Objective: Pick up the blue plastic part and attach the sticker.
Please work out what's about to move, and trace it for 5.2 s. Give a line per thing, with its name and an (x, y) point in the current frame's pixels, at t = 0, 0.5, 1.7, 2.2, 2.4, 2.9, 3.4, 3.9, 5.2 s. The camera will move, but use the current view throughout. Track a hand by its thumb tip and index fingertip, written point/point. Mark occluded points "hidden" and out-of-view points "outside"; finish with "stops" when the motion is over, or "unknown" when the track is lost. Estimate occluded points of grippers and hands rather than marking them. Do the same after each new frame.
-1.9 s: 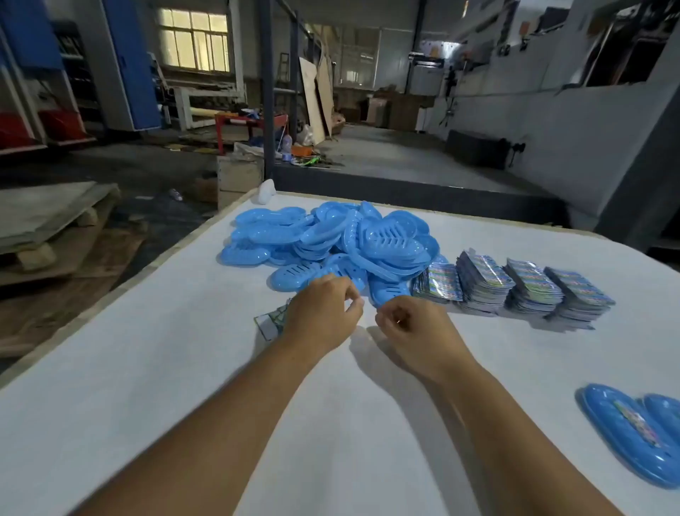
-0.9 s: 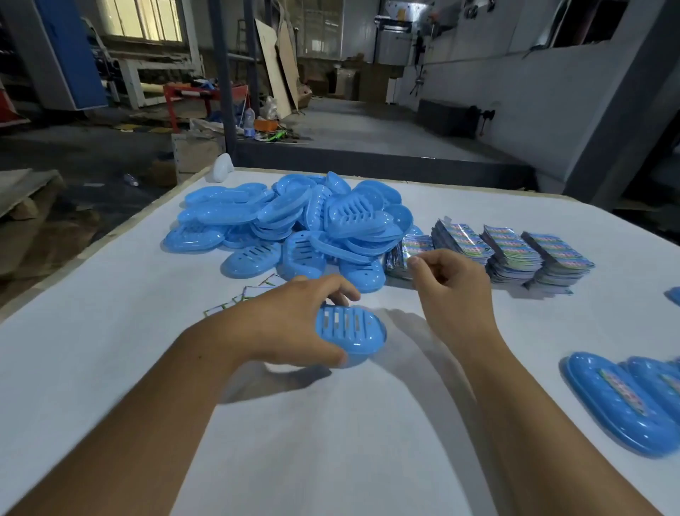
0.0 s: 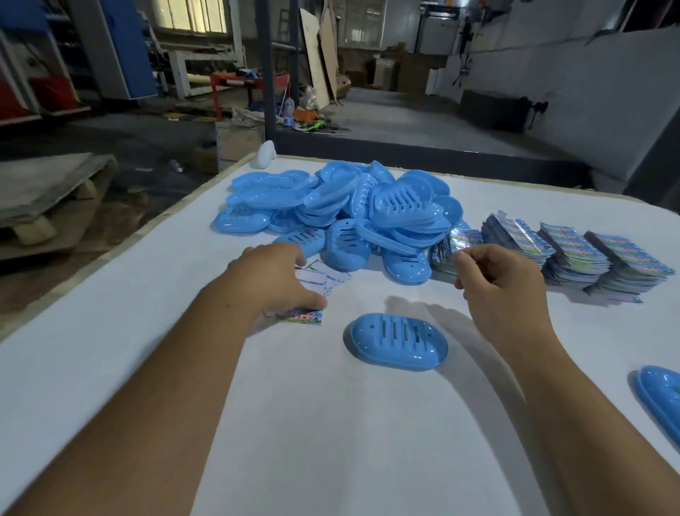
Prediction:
partly used sticker sheet: (306, 300) (314, 285) (402, 256) (414, 256) (419, 253) (411, 257) (365, 268) (313, 290) hidden
small colorful sticker: hidden hidden (394, 267) (407, 264) (409, 262) (406, 265) (400, 272) (403, 278) (396, 276)
small colorful sticker: (303, 316) hidden (390, 287) (405, 285) (408, 283) (399, 286) (358, 284) (303, 303) hidden
left hand: (329, 306)/(302, 263) (325, 288)/(307, 257) (386, 246)/(402, 261) (385, 255)/(389, 272) (392, 256)/(396, 268) (395, 260)/(399, 271) (335, 262)/(317, 283) (280, 269)/(270, 269) (383, 264)/(378, 281)
right hand: (460, 253)/(453, 264) (449, 259)/(443, 271) (405, 262)/(402, 275) (423, 259)/(418, 267) (418, 258)/(427, 264) (413, 262)/(402, 273) (416, 271)/(408, 286) (409, 278)/(413, 287) (409, 271)/(414, 293)

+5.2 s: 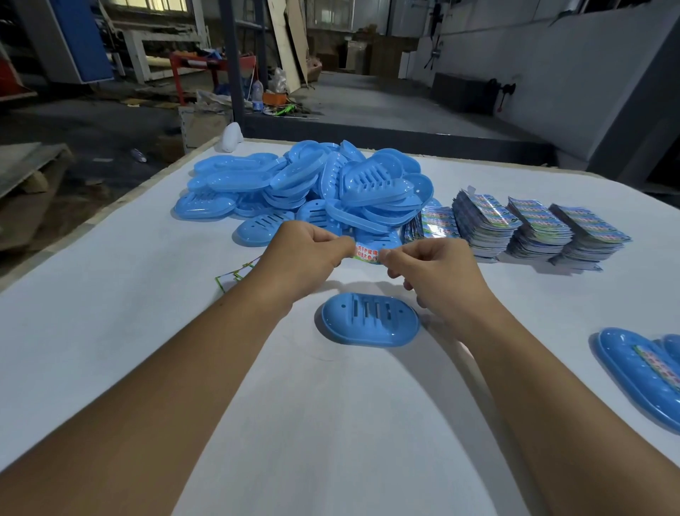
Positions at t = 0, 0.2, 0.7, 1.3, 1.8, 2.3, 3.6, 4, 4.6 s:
blue slotted soap dish: (370, 319) (370, 319) (370, 319) (370, 319) (372, 325) (370, 327) (600, 374) (667, 384) (646, 382)
small colorful sticker: (367, 253) (369, 264) (372, 306) (377, 301) (372, 313) (369, 314) hidden (667, 376) hidden
left hand: (353, 242)/(350, 260) (355, 255)/(335, 271) (372, 286)/(357, 292) (371, 282)/(354, 292) (370, 297)/(353, 301) (369, 294)/(341, 295) (368, 279)/(363, 264) (355, 283)/(342, 288) (366, 281)/(349, 286)
right hand: (379, 248)/(386, 270) (386, 263)/(396, 281) (383, 291)/(404, 310) (377, 293)/(413, 314) (370, 308)/(414, 319) (364, 308)/(398, 319) (554, 366)/(569, 331) (605, 365)/(619, 327) (472, 294)/(475, 279)

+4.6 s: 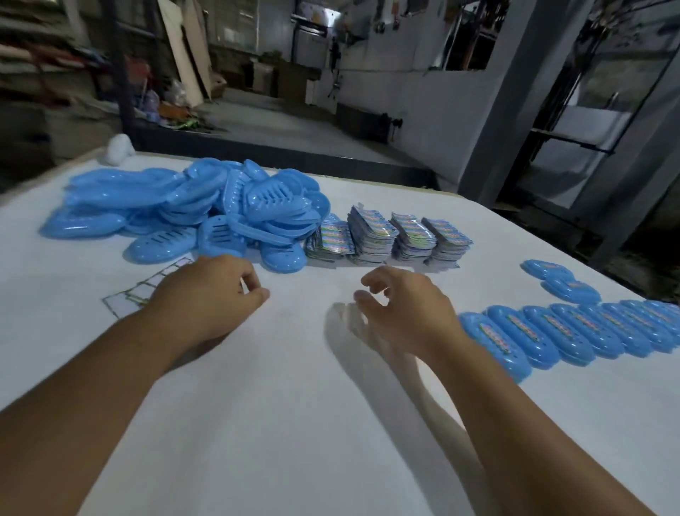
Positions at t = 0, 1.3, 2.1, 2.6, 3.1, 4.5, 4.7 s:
blue slotted soap dish: (258, 234) (254, 220) (273, 300) (268, 313) stops
partly used sticker sheet: hidden hidden (177, 275) (183, 278) (189, 280) (256, 226) (257, 225)
left hand: (268, 289)/(252, 295) (251, 266)/(228, 237) (277, 331)/(273, 279) (271, 309)/(267, 270) (204, 295)/(175, 263) (237, 241)/(239, 264) (244, 238)/(248, 256)
right hand: (359, 292)/(362, 280) (265, 232)/(271, 239) (307, 215)/(305, 253) (293, 242)/(301, 264) (290, 243)/(297, 264) (274, 239)/(273, 243) (270, 242)/(277, 253)

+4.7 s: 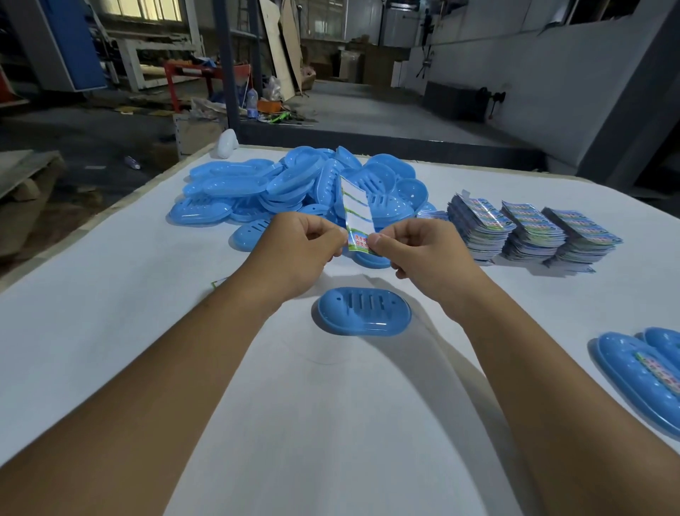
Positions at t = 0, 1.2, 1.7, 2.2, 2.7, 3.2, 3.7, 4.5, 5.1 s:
partly used sticker sheet: (358, 216) (347, 218) (344, 221) (346, 221) (353, 230) (296, 270) (281, 280) hidden hidden
small colorful sticker: (359, 243) hidden hidden (357, 260) (369, 256) (368, 265) (357, 266) (356, 260) (357, 257)
left hand: (343, 229)/(346, 249) (351, 247)/(359, 257) (353, 253)/(359, 262) (352, 246)/(355, 260) (323, 245)/(317, 262) (275, 263)/(250, 270) (274, 256)/(262, 254) (358, 255)/(353, 263) (342, 250)/(322, 267)
right hand: (369, 235)/(375, 246) (363, 252)/(361, 272) (360, 254)/(362, 277) (362, 256)/(357, 276) (383, 254)/(382, 271) (383, 261)/(383, 274) (370, 259)/(375, 273) (361, 254)/(364, 266) (370, 253)/(378, 274)

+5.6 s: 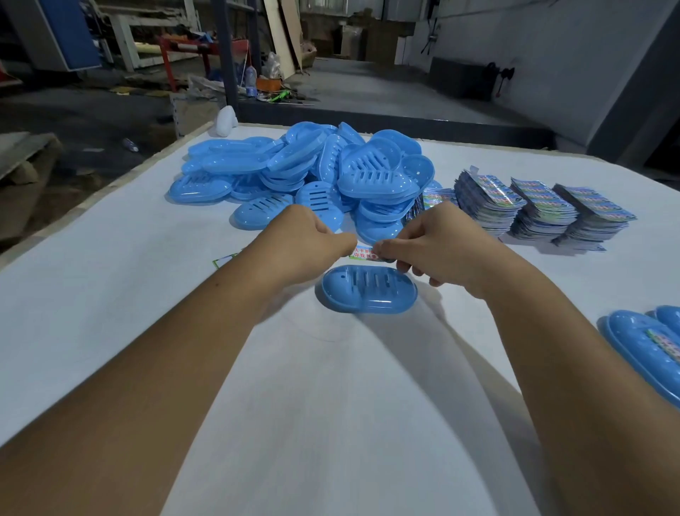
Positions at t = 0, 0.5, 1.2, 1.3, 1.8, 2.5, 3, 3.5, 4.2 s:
blue slotted soap dish: (369, 289) (369, 291) (371, 291) (370, 290) (366, 288) (568, 346) (632, 348) (659, 353) (659, 353)
small colorful sticker: (365, 252) (364, 277) (368, 279) (372, 279) (372, 279) (609, 352) outside (676, 349) (666, 340)
left hand: (350, 245)/(330, 248) (354, 264)/(328, 271) (366, 269)/(338, 265) (365, 273)/(344, 267) (343, 252)/(345, 252) (362, 243)/(352, 233) (340, 240)/(323, 235) (370, 250)/(358, 258) (348, 237)/(337, 245)
right hand: (374, 246)/(394, 265) (361, 273)/(412, 281) (363, 274)/(413, 277) (378, 272)/(406, 277) (357, 315)/(348, 251) (533, 341)/(549, 301) (606, 341)/(614, 297) (488, 265)/(467, 262) (368, 191)/(395, 163)

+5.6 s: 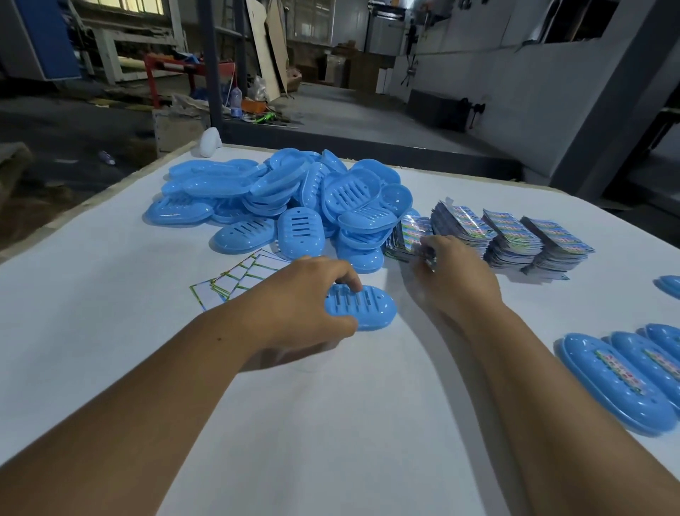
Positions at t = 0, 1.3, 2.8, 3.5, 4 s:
colorful sticker sheet: (416, 234) (347, 260) (366, 284) (309, 286) (248, 302)
small colorful sticker: hidden (339, 230) (359, 251) (359, 252) (357, 259)
left hand: (355, 321)/(361, 291) (327, 242)/(327, 258) (349, 246)/(356, 259) (282, 247)/(289, 258) (227, 264)/(221, 273)
right hand: (420, 259)/(420, 257) (383, 275)/(365, 257) (368, 241)/(359, 256) (381, 242)/(378, 267) (370, 245)/(375, 269)

